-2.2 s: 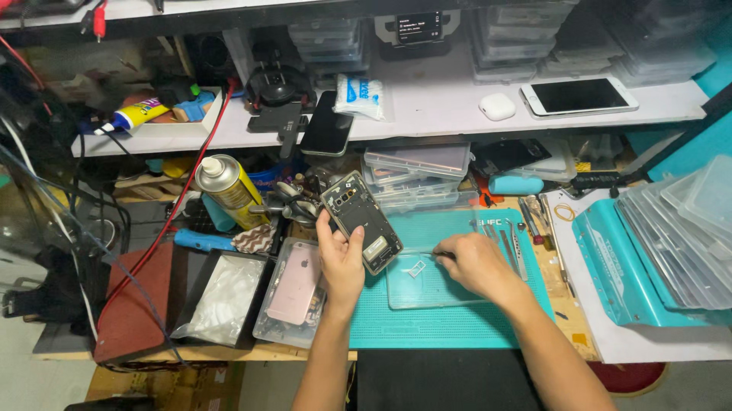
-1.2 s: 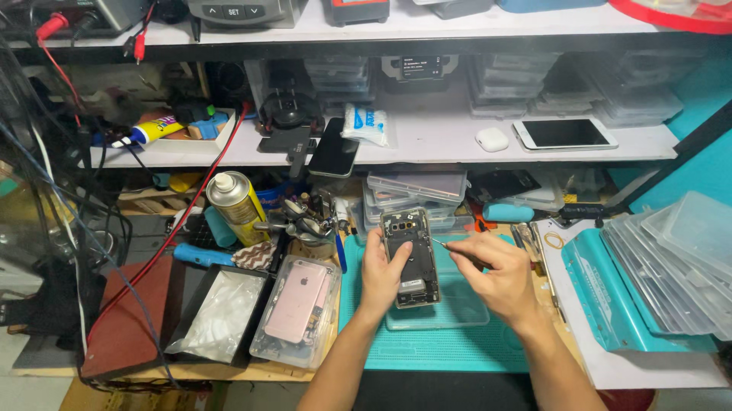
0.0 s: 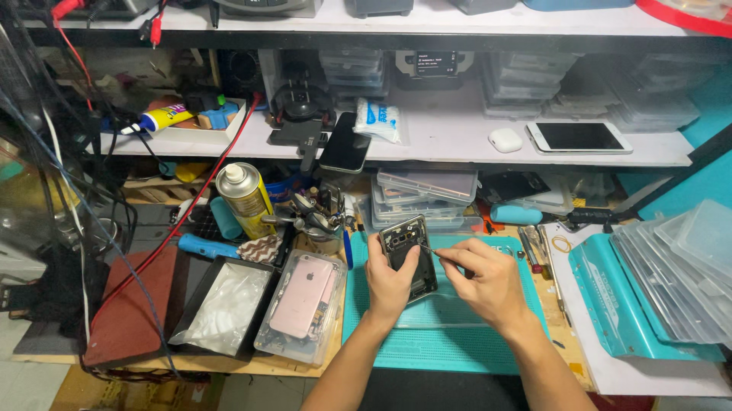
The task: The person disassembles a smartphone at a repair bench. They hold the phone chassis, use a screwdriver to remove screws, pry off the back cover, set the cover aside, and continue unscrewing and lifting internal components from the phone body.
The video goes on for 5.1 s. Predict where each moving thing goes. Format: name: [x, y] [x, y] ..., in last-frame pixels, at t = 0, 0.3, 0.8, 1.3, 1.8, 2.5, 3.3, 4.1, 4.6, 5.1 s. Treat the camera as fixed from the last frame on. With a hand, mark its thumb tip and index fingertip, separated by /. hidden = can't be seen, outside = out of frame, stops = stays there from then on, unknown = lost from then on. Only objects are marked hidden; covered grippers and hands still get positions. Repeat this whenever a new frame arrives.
black smartphone with exposed internals: [408, 258] [407, 259] [405, 257] [401, 243] [406, 246] [434, 241] [411, 244] [409, 244] [392, 237] [380, 247]
thin precision screwdriver: [450, 260] [447, 262] [444, 261] [439, 260] [444, 258] [465, 255] [445, 256] [444, 256] [477, 250] [577, 244]
left hand: [416, 247]/[398, 235] [416, 247]/[397, 237] [415, 248]/[398, 239] [411, 248]/[394, 235] [413, 252]/[401, 234] [435, 249]/[430, 232] [416, 249]/[408, 234] [413, 251]/[406, 236] [397, 239]/[385, 226] [377, 238]/[368, 220]
right hand: [444, 259]/[438, 249] [443, 261]/[438, 251] [441, 263]/[436, 253] [430, 261]/[428, 251] [437, 255]/[439, 249] [463, 253]/[461, 244] [438, 260]/[443, 243] [439, 257]/[440, 241] [463, 247]/[468, 237] [567, 233]/[563, 227]

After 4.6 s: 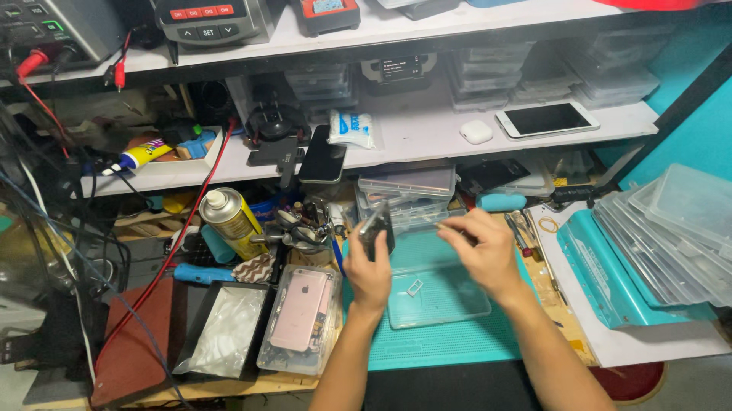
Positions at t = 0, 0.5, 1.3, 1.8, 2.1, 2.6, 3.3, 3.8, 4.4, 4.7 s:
black smartphone with exposed internals: [376, 232] [367, 242] [408, 239] [422, 216] [411, 219] [403, 218] [390, 236] [372, 244] [374, 236] [374, 229]
thin precision screwdriver: [456, 232] [552, 214] [548, 199] [500, 165] [558, 140] hidden hidden hidden hidden hidden
iridescent phone back cover: [494, 174] [494, 174] [494, 174] [515, 155] [521, 182] [436, 209] [406, 242] [405, 237] [390, 243] [389, 240]
left hand: [381, 233]/[369, 222] [363, 234]/[352, 219] [398, 241]/[388, 214] [405, 215]/[404, 196] [394, 217]/[395, 201] [368, 218]/[392, 197] [389, 233]/[384, 223] [352, 249]/[373, 231] [348, 244]/[366, 223] [344, 238]/[364, 218]
right hand: [443, 231]/[447, 221] [542, 205]/[537, 200] [528, 194]/[534, 179] [496, 164]/[496, 149] [546, 136]/[550, 128] [477, 188]/[476, 186] [439, 262]/[423, 218] [411, 268]/[409, 224] [391, 271]/[387, 232] [393, 269]/[389, 230]

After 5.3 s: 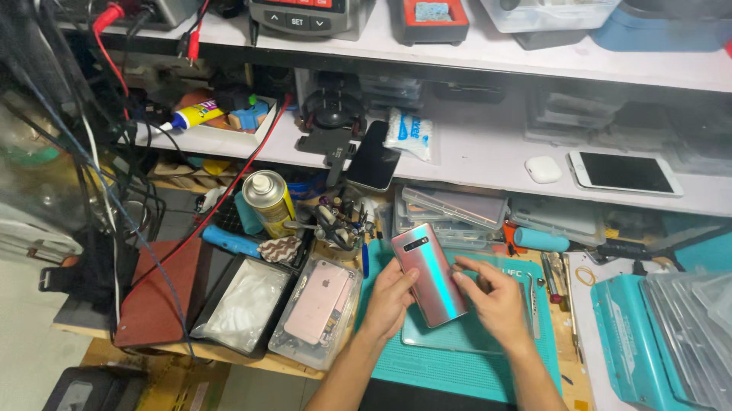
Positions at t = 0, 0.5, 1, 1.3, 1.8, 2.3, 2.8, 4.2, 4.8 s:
black smartphone with exposed internals: [429, 276] [460, 285] [465, 271] [477, 265] [495, 297] [457, 340] [451, 355] [501, 233] [547, 174]
thin precision screwdriver: hidden [510, 284] [524, 287] [535, 287] [546, 301] [481, 313] [469, 328] [544, 273] [559, 280]
iridescent phone back cover: [429, 275] [461, 285] [466, 271] [478, 266] [496, 298] [458, 340] [451, 356] [502, 234] [547, 175]
clear plastic hinged case: [448, 325] [448, 325] [448, 325] [448, 325] [448, 325] [448, 325] [448, 325] [463, 207] [518, 166]
left hand: [415, 269]/[422, 253] [453, 300]/[458, 278] [466, 299]/[463, 267] [463, 316]/[457, 280] [452, 359]/[451, 347] [398, 303]/[397, 290] [417, 284]/[405, 249] [477, 274]/[475, 223] [534, 209]/[539, 163]
right hand: [454, 278]/[456, 261] [481, 287]/[477, 281] [488, 289]/[491, 278] [500, 284]/[504, 273] [525, 300]/[523, 283] [471, 324]/[466, 312] [463, 330]/[461, 326] [535, 258]/[506, 256] [557, 249]/[535, 243]

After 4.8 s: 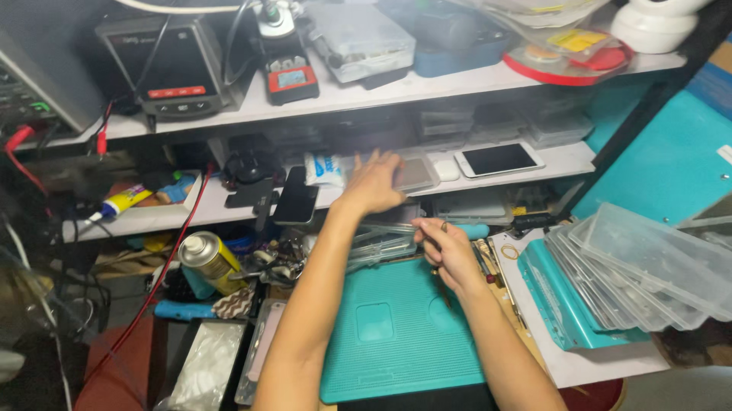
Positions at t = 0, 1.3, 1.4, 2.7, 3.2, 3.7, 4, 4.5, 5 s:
black smartphone with exposed internals: [407, 174] [385, 174] stops
thin precision screwdriver: [435, 243] [346, 264] [336, 265] [459, 243] [425, 286] [433, 315] hidden hidden hidden
iridescent phone back cover: [407, 174] [385, 174] stops
clear plastic hinged case: [405, 174] [385, 173] stops
clear plastic hinged case: [361, 224] [361, 224] [361, 224] [395, 249] [383, 279] [376, 314] [384, 335] [384, 321] [385, 315]
bronze phone back cover: hidden hidden hidden [397, 248] [388, 274] [382, 307] [386, 332] [388, 313] [388, 313]
left hand: [406, 199]/[401, 168] [253, 290]/[254, 273] [247, 294]/[248, 279] [343, 263]/[340, 252] [358, 300]/[355, 279] [350, 309]/[351, 294] [367, 312]/[366, 304] [369, 308]/[343, 285] [353, 300]/[328, 281]
right hand: [426, 222]/[413, 222] [324, 254]/[317, 268] [316, 261]/[310, 273] [446, 236]/[444, 243] [411, 288]/[415, 309] [411, 345]/[421, 310] [416, 377]/[397, 312] [415, 350]/[402, 297] [408, 257]/[423, 249]

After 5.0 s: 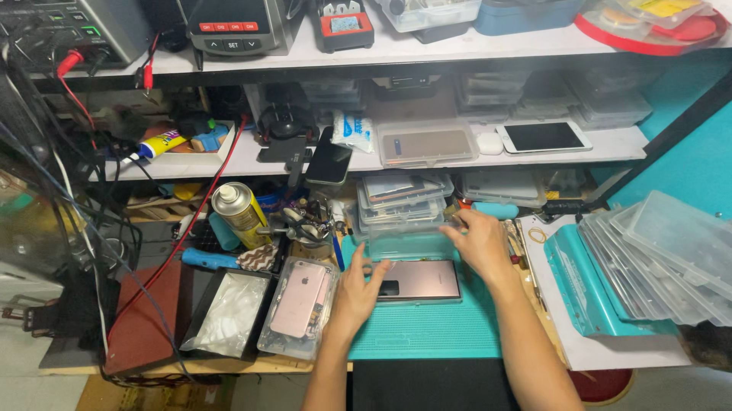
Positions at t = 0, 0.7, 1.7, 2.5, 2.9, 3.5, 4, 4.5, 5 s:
bronze phone back cover: [416, 280] [416, 280] [421, 278] [421, 276] [422, 276] [422, 257] [427, 251] [426, 241] [417, 239]
left hand: [386, 263]/[361, 244] [375, 242]/[369, 232] [406, 285]/[400, 260] [408, 297]/[403, 262] [409, 276]/[406, 259] [403, 248]/[404, 239] [423, 278]/[410, 228] [426, 268]/[403, 215] [433, 268]/[399, 213]
right hand: [442, 229]/[456, 223] [442, 223]/[453, 220] [434, 265]/[444, 249] [435, 277]/[438, 258] [437, 265]/[446, 258] [441, 236]/[442, 239] [448, 228]/[446, 230] [451, 227]/[447, 225] [455, 224]/[453, 229]

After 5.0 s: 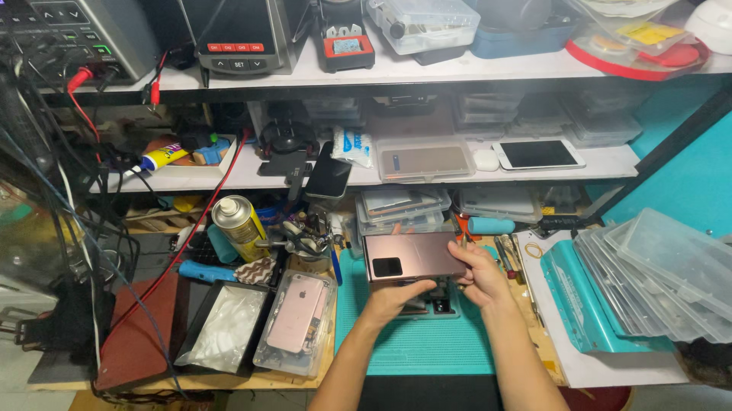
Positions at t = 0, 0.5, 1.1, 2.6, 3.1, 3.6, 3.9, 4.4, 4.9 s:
thin precision screwdriver: [463, 241] hidden hidden [423, 251] [443, 277] [436, 281] [444, 279] hidden hidden
bronze phone back cover: [415, 256] [392, 252] [384, 248] [403, 249] [409, 251] [409, 251] [409, 251] hidden hidden
bronze phone chassis frame: [414, 280] [389, 268] [373, 255] [364, 268] [359, 249] [358, 260] [360, 263] [404, 263] [408, 265]
small phone circuit board: hidden hidden hidden [410, 281] [421, 283] [417, 284] [424, 285] [419, 246] [406, 241]
left hand: [432, 286]/[398, 230] [405, 277]/[383, 231] [387, 281]/[383, 238] [352, 268]/[354, 257] [358, 259]/[349, 242] [362, 267]/[347, 251] [364, 265]/[353, 252] [417, 265]/[397, 247] [412, 262]/[399, 242]
right hand: [453, 242]/[451, 247] [438, 252]/[433, 247] [406, 290]/[401, 263] [422, 262]/[417, 226] [438, 291]/[439, 272] [435, 300]/[438, 284] [437, 300]/[440, 280] [421, 270]/[425, 244] [401, 262]/[403, 234]

